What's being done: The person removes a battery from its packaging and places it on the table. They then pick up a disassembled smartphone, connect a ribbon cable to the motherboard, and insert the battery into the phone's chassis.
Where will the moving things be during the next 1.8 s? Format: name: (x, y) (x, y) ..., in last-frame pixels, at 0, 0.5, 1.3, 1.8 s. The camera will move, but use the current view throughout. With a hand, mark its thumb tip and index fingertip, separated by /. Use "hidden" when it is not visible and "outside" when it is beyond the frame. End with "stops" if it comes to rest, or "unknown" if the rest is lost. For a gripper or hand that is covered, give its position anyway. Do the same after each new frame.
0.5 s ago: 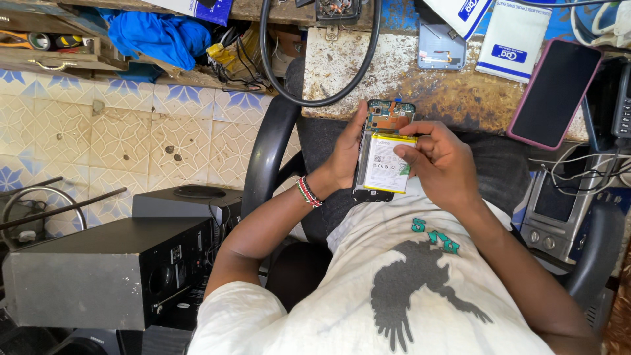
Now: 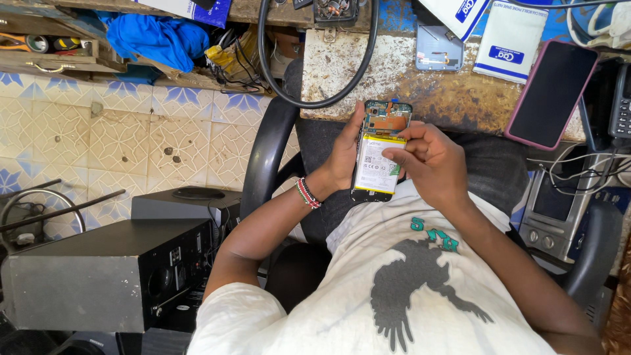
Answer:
disassembled smartphone: (382, 151) (380, 150) (395, 141) (417, 174)
white phone battery with yellow edges: (380, 164) (377, 161) (391, 153) (409, 184)
left hand: (359, 114)/(409, 126) (356, 116)/(408, 125) (409, 142)/(423, 132) (425, 182)/(433, 164)
right hand: (391, 152)/(402, 138) (399, 153)/(405, 129) (395, 170)/(389, 164) (439, 175)/(441, 169)

